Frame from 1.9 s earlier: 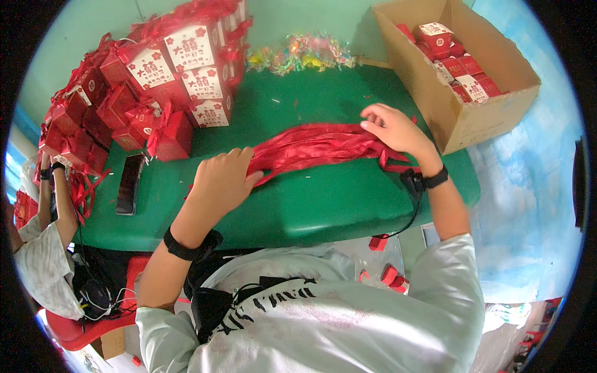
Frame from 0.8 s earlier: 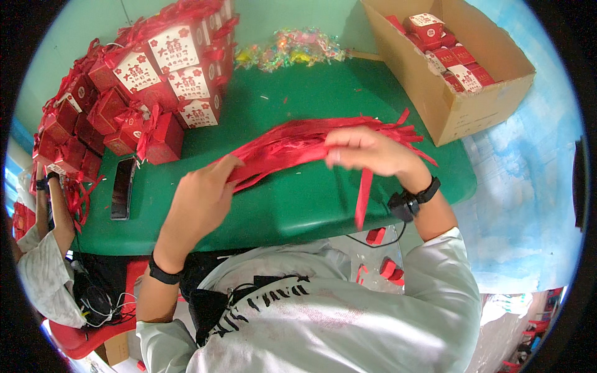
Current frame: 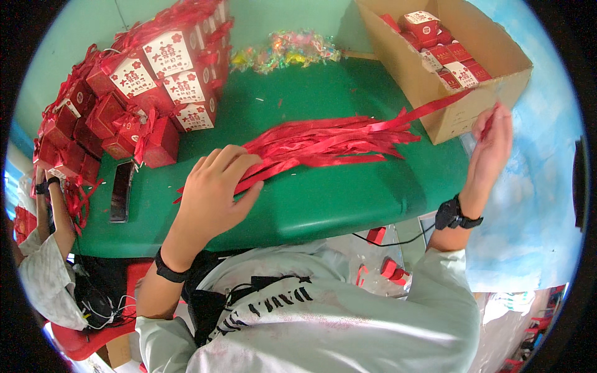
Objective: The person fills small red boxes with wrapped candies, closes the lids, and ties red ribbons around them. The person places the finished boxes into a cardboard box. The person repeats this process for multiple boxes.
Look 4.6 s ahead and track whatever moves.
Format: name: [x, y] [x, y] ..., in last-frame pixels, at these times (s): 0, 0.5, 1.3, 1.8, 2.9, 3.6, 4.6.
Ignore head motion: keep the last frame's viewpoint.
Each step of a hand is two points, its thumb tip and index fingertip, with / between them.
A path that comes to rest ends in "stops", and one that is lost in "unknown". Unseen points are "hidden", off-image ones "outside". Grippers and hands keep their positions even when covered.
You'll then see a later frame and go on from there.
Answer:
bundle of red ribbons: [308, 143] [292, 153] [287, 148] [272, 152] [300, 141] [296, 144] [296, 144]
left hand: [256, 184]/[257, 159] [241, 166]/[241, 149] [180, 184]/[179, 172] [187, 191]/[187, 177] [220, 190]/[212, 158] [201, 198]/[191, 175] [210, 206]/[203, 180]
right hand: [497, 108]/[486, 101] [271, 131]/[271, 131] [320, 170]/[318, 159] [332, 134]/[338, 131] [356, 152]/[349, 117] [365, 9]/[371, 12] [384, 26]/[391, 29]

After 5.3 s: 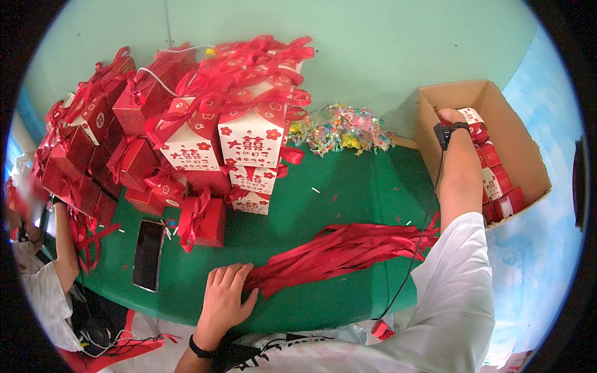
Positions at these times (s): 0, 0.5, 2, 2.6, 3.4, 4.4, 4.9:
small red gift box with gold emblem: hidden [453, 48] [280, 267] stops
open cardboard box of red gift boxes: [485, 153] [485, 153] [482, 175] [480, 168] [480, 172] [489, 195] [489, 195]
left hand: [255, 291]/[249, 266] [256, 287]/[249, 263] [251, 279]/[248, 266] [251, 280]/[248, 267] stops
right hand: [436, 114]/[436, 119] [453, 43]/[467, 41] [464, 208]/[466, 204] [448, 210]/[453, 209] [441, 223]/[445, 224] [283, 298]/[290, 246] [284, 300]/[286, 253]

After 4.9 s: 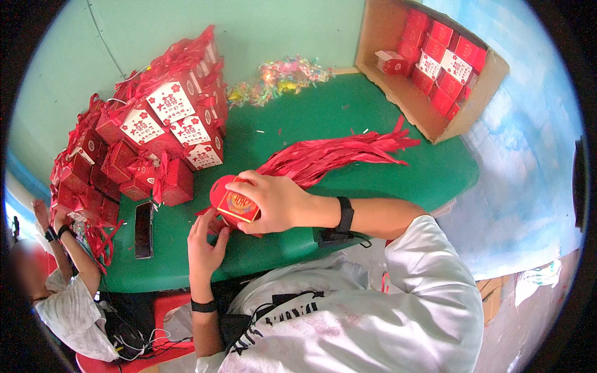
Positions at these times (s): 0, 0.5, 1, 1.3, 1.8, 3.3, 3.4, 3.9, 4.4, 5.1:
bundle of red ribbons: [308, 159] [308, 159] [308, 159] [308, 159] [308, 159] [308, 159] [308, 159] [303, 169] [288, 180] [275, 177]
small red gift box with gold emblem: [236, 202] [229, 215] [224, 217] [227, 211] [226, 218] [199, 220] [204, 220] [206, 219] [204, 219] [155, 249]
left hand: [223, 229]/[214, 209] [219, 234]/[194, 211] [194, 239]/[193, 214] [215, 250]/[208, 223] [206, 250]/[199, 214] [202, 247]/[173, 215] [204, 247]/[175, 214] [206, 245]/[175, 213] [205, 248]/[176, 214] [159, 279]/[134, 253]
right hand: [242, 226]/[231, 182] [239, 212]/[226, 176] [243, 230]/[226, 179] [244, 235]/[227, 175] [247, 239]/[222, 186] [280, 154]/[269, 130] [311, 145]/[303, 117] [320, 191]/[315, 148] [291, 208]/[285, 161] [248, 199]/[235, 180]

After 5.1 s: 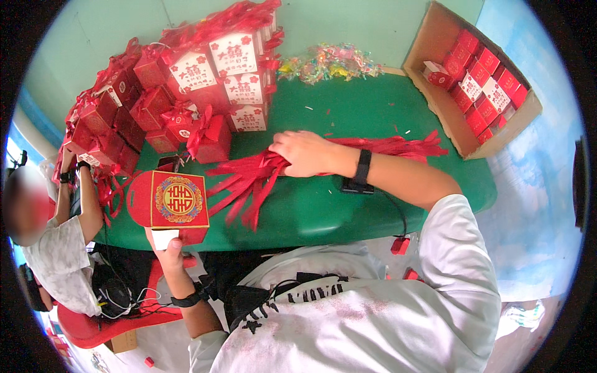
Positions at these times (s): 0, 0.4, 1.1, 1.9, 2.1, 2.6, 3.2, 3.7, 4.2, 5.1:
bundle of red ribbons: [322, 154] [329, 151] [357, 148] [338, 160] [333, 159] [326, 157] [325, 159] [324, 161] [322, 163] [316, 167]
small red gift box with gold emblem: [172, 206] [182, 207] [187, 208] [230, 198] stops
left hand: [173, 240]/[147, 208] [188, 248]/[139, 194] [188, 245]/[153, 195] [231, 222]/[206, 180] [234, 222]/[208, 181] [242, 222]/[214, 179] [237, 220]/[209, 180] stops
right hand: [283, 172]/[273, 150] [267, 176]/[259, 151] [278, 184]/[271, 170] [423, 132]/[423, 124] [423, 130]/[419, 124] [427, 135]/[424, 122] [396, 145]/[398, 128] [414, 129]/[403, 122] [386, 135]/[379, 124] [291, 38]/[289, 56]

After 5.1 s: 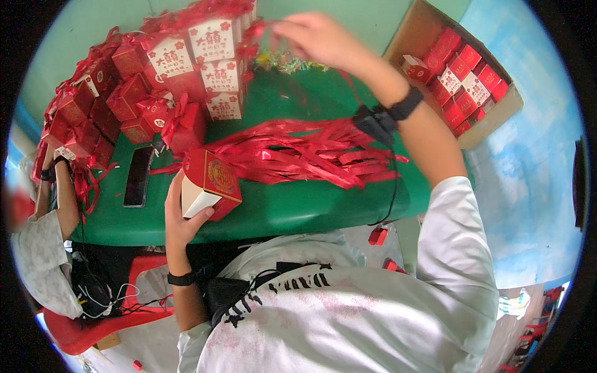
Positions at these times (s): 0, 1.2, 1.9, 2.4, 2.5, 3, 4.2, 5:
bundle of red ribbons: [294, 152] [287, 153] [284, 149] [280, 150] [278, 150] [265, 153] stops
small red gift box with gold emblem: [210, 186] [210, 186] [208, 186] [212, 187] [204, 189] [221, 198] [260, 204] [250, 204]
left hand: [213, 210]/[183, 169] [213, 210]/[185, 170] [211, 210]/[182, 170] [214, 214]/[185, 170] [203, 217]/[179, 175] [231, 228]/[204, 170] [261, 234]/[257, 176] [254, 232]/[246, 175]
right hand: [274, 23]/[270, 41] [325, 151]/[325, 138] [306, 195]/[288, 153] [250, 175]/[235, 139] [250, 176]/[233, 150] [279, 103]/[280, 94] [236, 111]/[248, 105] [216, 111]/[219, 108]

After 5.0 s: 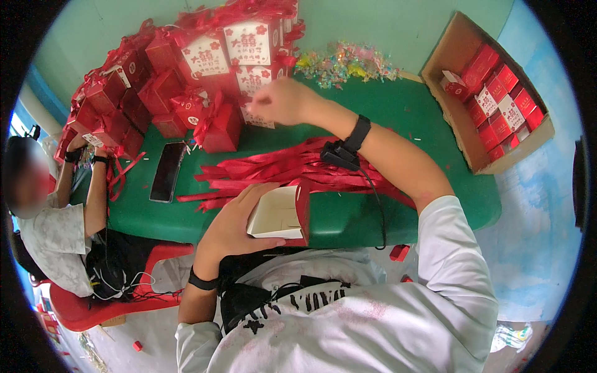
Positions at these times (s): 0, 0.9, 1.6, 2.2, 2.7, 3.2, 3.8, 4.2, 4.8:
bundle of red ribbons: [298, 168] [298, 168] [295, 169] [311, 164] stops
small red gift box with gold emblem: [280, 214] [278, 209] [306, 237] [283, 200] [279, 195] stops
wrapped candy: hidden hidden hidden hidden hidden [325, 82] [330, 82] [336, 44] [260, 158]
left hand: [281, 243]/[279, 186] [278, 240]/[274, 184] [296, 263]/[310, 206] [284, 226]/[279, 174] [284, 220]/[273, 170] [282, 218]/[269, 170] [279, 218]/[263, 169] stops
right hand: [252, 116]/[255, 113] [256, 104]/[258, 96] [263, 192]/[240, 155] [323, 87]/[328, 78] [317, 87]/[324, 68] [328, 87]/[329, 78] [332, 85]/[332, 79] [334, 49]/[326, 41] [264, 174]/[252, 164]

